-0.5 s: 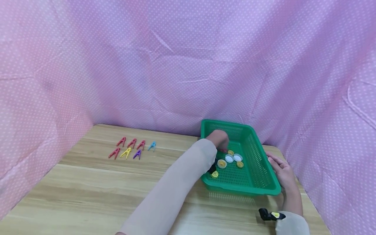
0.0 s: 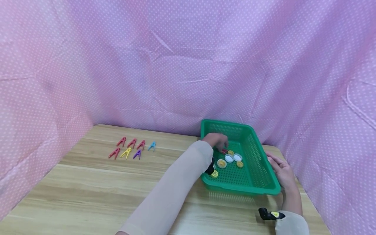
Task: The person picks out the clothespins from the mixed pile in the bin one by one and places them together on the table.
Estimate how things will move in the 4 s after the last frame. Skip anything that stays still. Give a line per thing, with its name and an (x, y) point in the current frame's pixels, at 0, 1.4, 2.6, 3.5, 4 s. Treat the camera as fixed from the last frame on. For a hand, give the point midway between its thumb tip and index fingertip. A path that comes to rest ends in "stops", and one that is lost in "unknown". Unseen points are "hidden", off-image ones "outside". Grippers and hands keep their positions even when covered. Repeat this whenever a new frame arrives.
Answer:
red clothespin: (224, 152) (221, 152) (224, 152) (234, 142) (237, 131)
left hand: (224, 151) (224, 150) (222, 154) (233, 145) (236, 133)

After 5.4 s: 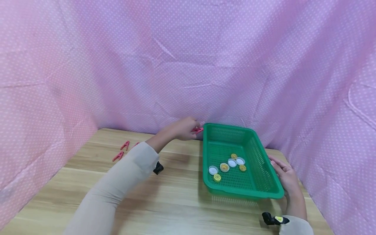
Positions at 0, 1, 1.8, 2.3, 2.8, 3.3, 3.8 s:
red clothespin: (198, 131) (164, 148) (149, 156) (152, 161) (153, 163) (152, 162) (152, 160)
left hand: (196, 134) (162, 150) (149, 159) (151, 164) (151, 169) (151, 166) (153, 150)

